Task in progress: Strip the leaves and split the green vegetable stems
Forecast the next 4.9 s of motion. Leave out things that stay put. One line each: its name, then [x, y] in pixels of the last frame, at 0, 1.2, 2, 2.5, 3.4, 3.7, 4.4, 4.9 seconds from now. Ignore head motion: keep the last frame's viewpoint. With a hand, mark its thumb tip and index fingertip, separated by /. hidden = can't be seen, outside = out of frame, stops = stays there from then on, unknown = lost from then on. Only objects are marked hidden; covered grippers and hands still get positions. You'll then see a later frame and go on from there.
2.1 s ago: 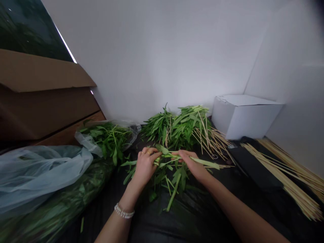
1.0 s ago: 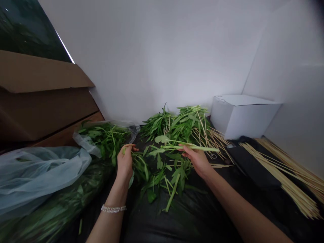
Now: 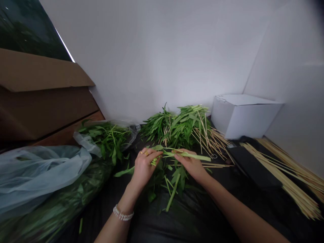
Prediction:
thick pale green stem: [186, 155] [181, 153] [188, 147] [188, 147] [182, 157] [181, 153] [176, 155] [185, 147]
bunch of leafy green shoots: [149, 166] [147, 163] [123, 157] [122, 157] [152, 167] [152, 167] [148, 164] [137, 161]
left hand: [161, 156]/[163, 153] [154, 156]/[156, 159] [126, 143]/[120, 139] [124, 144]/[118, 140] [162, 160]/[165, 153] [161, 159]/[164, 155] [157, 157]/[159, 158] [135, 147]/[138, 147]
right hand: [174, 155]/[172, 153] [176, 153]/[174, 155] [183, 148]/[182, 144] [183, 148]/[182, 144] [172, 160]/[170, 154] [175, 154]/[173, 151] [173, 155]/[171, 153] [185, 145]/[184, 145]

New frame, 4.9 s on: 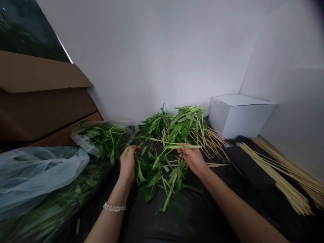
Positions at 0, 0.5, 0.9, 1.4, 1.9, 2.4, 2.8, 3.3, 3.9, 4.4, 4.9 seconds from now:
thick pale green stem: [182, 146] [181, 145] [180, 145] [181, 145] [175, 151] [176, 151] [174, 155] [173, 158] [168, 158] [166, 155] [177, 142]
bunch of leafy green shoots: [135, 161] [125, 158] [130, 160] [144, 165] [149, 167] [137, 163] [144, 166] [151, 168] [149, 168] [147, 162] [131, 158]
left hand: [133, 147]/[136, 148] [124, 145]/[124, 145] [133, 146]/[132, 144] [153, 154]/[150, 144] [156, 157]/[159, 153] [140, 150]/[142, 146] [152, 154]/[153, 151] [160, 161]/[164, 154] [156, 160]/[159, 161] [149, 153]/[152, 155] [128, 147]/[130, 147]
right hand: [182, 145]/[181, 145] [182, 144]/[182, 146] [183, 144]/[182, 146] [182, 146]/[180, 144] [174, 154]/[171, 148] [174, 154]/[171, 147] [171, 158]/[168, 152] [169, 162]/[166, 156] [170, 157]/[168, 155] [172, 154]/[169, 151] [186, 144]/[185, 141]

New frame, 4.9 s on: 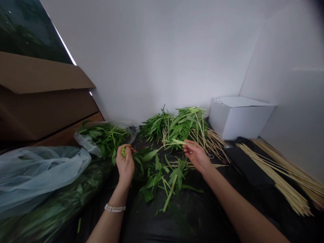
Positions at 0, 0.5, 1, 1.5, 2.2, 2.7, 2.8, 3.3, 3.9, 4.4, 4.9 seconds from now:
thick pale green stem: [177, 142] [178, 140] [172, 155] hidden hidden hidden hidden hidden hidden hidden hidden
bunch of leafy green shoots: [132, 158] [120, 157] [153, 169] [155, 170] [155, 171] [130, 159] [124, 160] [138, 166] [168, 164] [170, 172] [141, 162]
left hand: [129, 147]/[131, 147] [121, 146]/[118, 144] [161, 160]/[164, 153] [165, 166]/[168, 159] [164, 166]/[166, 168] [130, 146]/[132, 143] [126, 146]/[127, 142] [148, 159]/[152, 150] [186, 157]/[179, 153] [186, 171]/[182, 156] [155, 157]/[157, 151]
right hand: [187, 144]/[185, 142] [185, 145]/[185, 141] [172, 157]/[170, 150] [170, 163]/[166, 158] [170, 165]/[169, 167] [181, 152]/[175, 144] [182, 152]/[175, 144] [184, 150]/[179, 144] [190, 144]/[188, 139] [192, 144]/[190, 140] [190, 155]/[190, 157]

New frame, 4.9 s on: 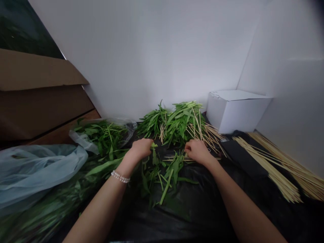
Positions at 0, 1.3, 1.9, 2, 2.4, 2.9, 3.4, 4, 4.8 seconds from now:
bunch of leafy green shoots: [138, 158] [137, 169] stops
thin wooden skewer: hidden [197, 155] [192, 156] [192, 157] [189, 156] [189, 156] [189, 155] [188, 155] [182, 153]
small leafy green sprig: hidden [175, 147] [160, 154] [159, 154] [159, 152] stops
short leafy green shoot: hidden hidden [139, 141] [145, 142] [150, 143] [151, 142] [151, 142] [152, 142] [152, 145]
left hand: [152, 153]/[154, 147] [144, 151]/[145, 149] [142, 140]/[141, 136] [147, 141]/[147, 138] [154, 143]/[154, 139] [154, 143]/[154, 139] [153, 143]/[153, 138] [152, 143]/[153, 139] [154, 146]/[153, 144]
right hand: [186, 150]/[187, 151] [181, 142]/[180, 143] [172, 150]/[170, 151] [171, 150]/[169, 150] [172, 150]/[168, 150] stops

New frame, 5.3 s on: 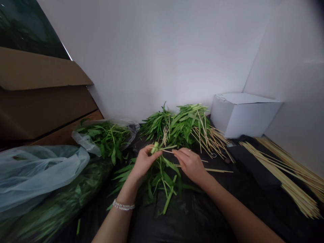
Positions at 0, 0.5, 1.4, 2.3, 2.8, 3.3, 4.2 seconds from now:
thin wooden skewer: [181, 155] [172, 139] [166, 131] [165, 129] hidden hidden hidden
small leafy green sprig: [156, 151] [149, 136] [153, 122] [163, 113] hidden hidden hidden
short leafy green shoot: [153, 149] [145, 135] [150, 120] [161, 112] hidden hidden hidden
right hand: [178, 155]/[171, 151] [189, 145]/[184, 144] [181, 149]/[178, 148] [174, 160]/[174, 163] [175, 160]/[176, 163] stops

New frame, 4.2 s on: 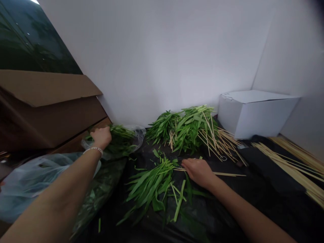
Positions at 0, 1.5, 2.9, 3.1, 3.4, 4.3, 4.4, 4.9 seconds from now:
handful of long leafy stalks: [114, 140] [134, 157] [131, 166] stops
long leafy green stalk: hidden hidden [156, 139] [173, 156] [182, 155] [182, 150] [181, 150] [180, 153]
left hand: [110, 131]/[110, 132] [127, 161]/[129, 152] [157, 143]/[157, 137] [171, 160]/[178, 155] [173, 161]/[174, 151] [153, 151]/[155, 148] [156, 152]/[158, 148] [168, 159]/[170, 158]
right hand: [184, 165]/[186, 168] [184, 165]/[186, 168] [183, 157]/[181, 159] [185, 153]/[183, 156] [189, 150]/[188, 153] [193, 149]/[190, 144] [192, 149]/[189, 145] [190, 152]/[185, 149]

